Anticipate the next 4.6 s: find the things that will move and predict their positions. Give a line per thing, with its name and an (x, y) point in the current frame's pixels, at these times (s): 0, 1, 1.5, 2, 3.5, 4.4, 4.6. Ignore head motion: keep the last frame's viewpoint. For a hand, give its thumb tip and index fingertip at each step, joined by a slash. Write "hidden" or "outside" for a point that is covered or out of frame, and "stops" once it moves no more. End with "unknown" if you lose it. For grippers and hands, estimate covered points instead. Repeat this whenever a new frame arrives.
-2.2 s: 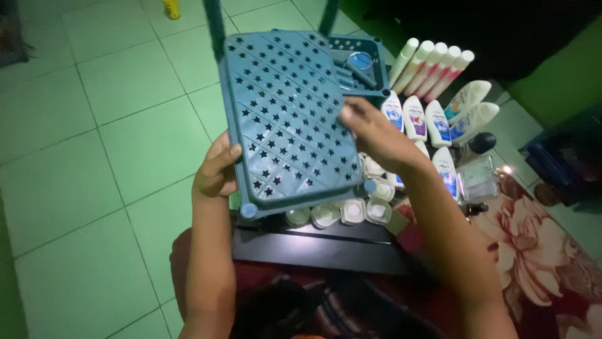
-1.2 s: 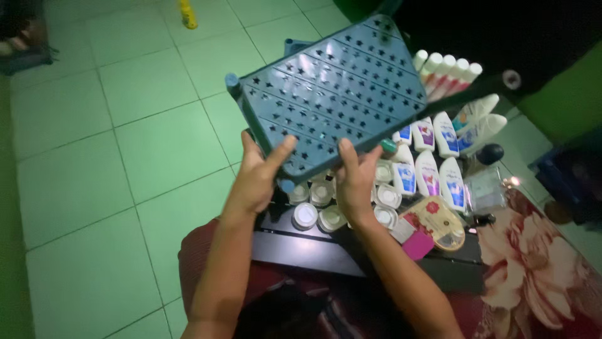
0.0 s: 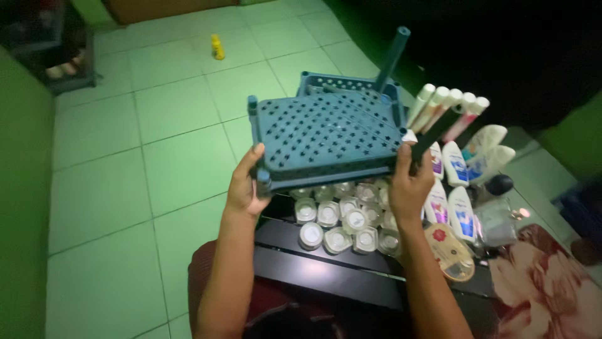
blue star-perforated tray with open corner sockets: (329, 134) (296, 124) (280, 126) (270, 123) (230, 114) (292, 121) (288, 122)
blue plastic tube leg: (435, 132) (399, 165) (377, 170) (381, 176) (373, 96) hidden hidden
blue plastic tube leg: (391, 59) (391, 70) (374, 81) (369, 82) (325, 56) (418, 140) (435, 139)
left hand: (257, 146)/(274, 136) (322, 170)/(289, 149) (309, 168)/(272, 149) (316, 176)/(270, 163) (251, 156)/(219, 134) (293, 172)/(271, 139) (284, 173)/(270, 136)
right hand: (404, 148)/(403, 145) (365, 172)/(374, 157) (365, 177)/(384, 158) (375, 170)/(376, 174) (385, 103)/(383, 92) (409, 112)/(415, 133) (417, 127)/(432, 153)

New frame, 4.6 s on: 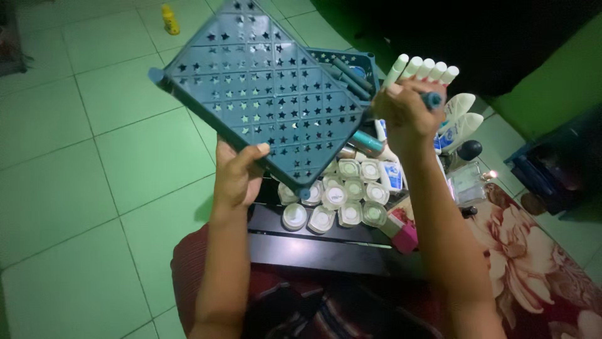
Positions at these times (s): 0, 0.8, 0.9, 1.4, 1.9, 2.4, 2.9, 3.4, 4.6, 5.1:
blue star-perforated tray with open corner sockets: (263, 94) (196, 83) (197, 85) (208, 86) (259, 92) (371, 77) hidden hidden hidden hidden
blue star-perforated tray with capped corners: hidden hidden hidden hidden hidden (420, 76) (396, 98) (377, 120) (362, 124) (368, 122)
blue plastic tube leg: (414, 102) (374, 56) (355, 56) hidden hidden hidden hidden hidden hidden hidden
left hand: (264, 149)/(244, 111) (198, 135)/(186, 109) (198, 134)/(184, 109) (208, 137)/(191, 106) (262, 151)/(248, 117) (349, 163)/(348, 131) (352, 186)/(366, 167) (297, 141)/(288, 108) (347, 194)/(340, 178) (319, 186)/(322, 167)
right hand: (397, 91)/(411, 117) (370, 55)/(378, 38) (351, 60)/(358, 43) (339, 43)/(338, 43) (295, 185)/(329, 81) (361, 157)/(349, 123) (409, 159)/(387, 136) (407, 168)/(378, 141) (387, 178)/(359, 161) (367, 204)/(372, 218)

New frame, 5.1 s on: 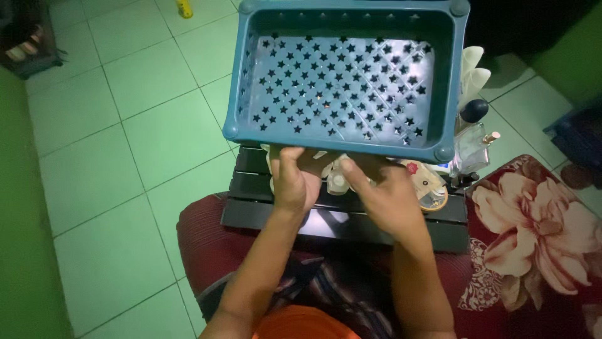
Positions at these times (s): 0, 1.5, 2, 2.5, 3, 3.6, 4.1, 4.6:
blue star-perforated tray with open corner sockets: hidden (267, 80) (297, 94) (302, 89) (290, 81) hidden hidden (288, 95)
blue star-perforated tray with capped corners: (346, 80) (353, 81) (352, 113) (352, 112) (348, 112) (316, 100) (320, 94) (335, 80)
left hand: (299, 149)/(301, 131) (326, 154)/(321, 140) (323, 165)/(320, 152) (318, 165)/(319, 154) (300, 153)/(303, 143) (287, 147)/(285, 136) (290, 148)/(281, 124) (310, 126)/(305, 96)
right hand: (347, 167)/(357, 182) (350, 155)/(356, 142) (389, 63)/(394, 31) (379, 31)/(394, 24) (385, 26)/(392, 15) (388, 60)/(395, 51) (392, 51)/(395, 41) (391, 50)/(399, 35)

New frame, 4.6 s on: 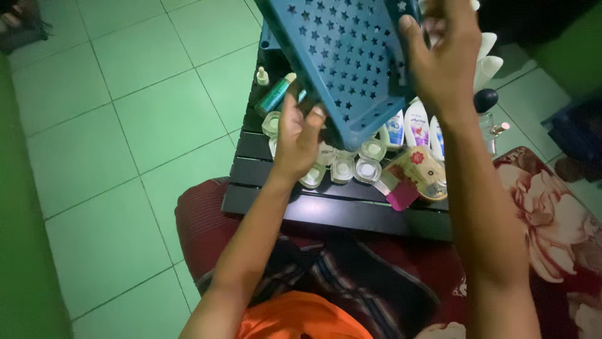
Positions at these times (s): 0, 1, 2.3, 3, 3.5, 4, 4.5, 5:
blue star-perforated tray with open corner sockets: (296, 71) (291, 67) (308, 94) (323, 102) (243, 84) (296, 72) outside (315, 3)
blue star-perforated tray with capped corners: (348, 57) (341, 48) (336, 38) (345, 45) (314, 73) (334, 71) outside (376, 4)
left hand: (319, 105)/(314, 73) (307, 94)/(306, 70) (341, 99)/(320, 76) (312, 122)/(311, 90) (227, 68)/(281, 39) (324, 120)/(281, 32) (337, 109)/(342, 30) (335, 99)/outside
right hand: (409, 25)/(419, 8) (352, 116)/(361, 98) (390, 83)/(388, 78) (396, 90)/(398, 86) (373, 123)/(378, 124) (384, 113)/(371, 56) (367, 80)/(364, 53) (391, 70)/(386, 59)

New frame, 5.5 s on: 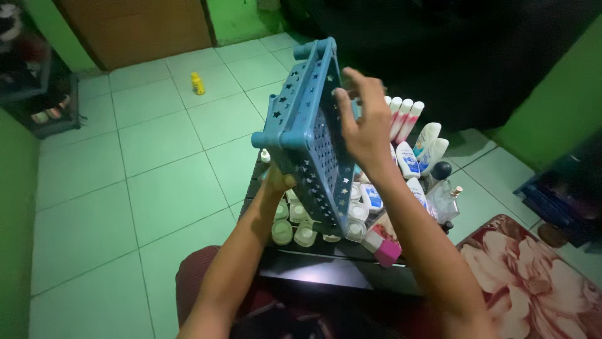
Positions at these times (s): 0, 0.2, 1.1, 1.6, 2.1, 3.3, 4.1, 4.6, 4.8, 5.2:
blue star-perforated tray with open corner sockets: (285, 118) (282, 118) (265, 140) (206, 164) (193, 186) (182, 194) hidden hidden hidden (266, 172)
blue star-perforated tray with capped corners: (322, 141) (318, 146) (368, 132) (448, 131) (408, 145) (364, 184) (357, 185) (349, 211) stops
left hand: (313, 173)/(279, 98) (309, 172)/(276, 99) (254, 152)/(249, 97) (186, 178)/(202, 129) (181, 198)/(200, 149) (163, 207)/(185, 158) unknown
right hand: (340, 95)/(346, 78) (333, 85)/(341, 82) (401, 62)/(394, 76) (492, 95)/(466, 88) (485, 155)/(463, 146) (418, 221)/(407, 214) (411, 217)/(396, 213) (394, 248)/(375, 236) (353, 245)/(328, 236) (347, 208)/(338, 197)

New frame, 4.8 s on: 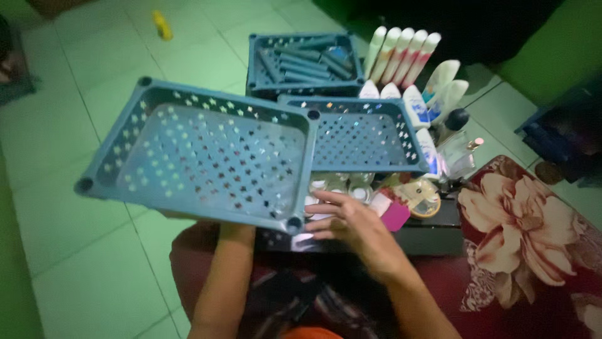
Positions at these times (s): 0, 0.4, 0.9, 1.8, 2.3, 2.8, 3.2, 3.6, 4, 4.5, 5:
blue star-perforated tray with open corner sockets: hidden (238, 131) (342, 110) (342, 129) (345, 126) (344, 129) (342, 123) (342, 121) (337, 121) (328, 123) (326, 128)
blue star-perforated tray with short feet: (305, 62) (305, 62) (305, 62) (305, 62) (305, 62) (293, 63) (280, 45) (253, 25) (238, 6) (287, 30) (327, 58)
right hand: (347, 205)/(320, 195) (338, 164)/(327, 151) (432, 112)/(415, 119) (422, 123)/(412, 131) (438, 113)/(418, 120) (430, 118)/(413, 124) (412, 130)/(413, 123) (410, 132)/(411, 124) (406, 129)/(407, 117) (407, 121)/(409, 110) (402, 115)/(405, 106)

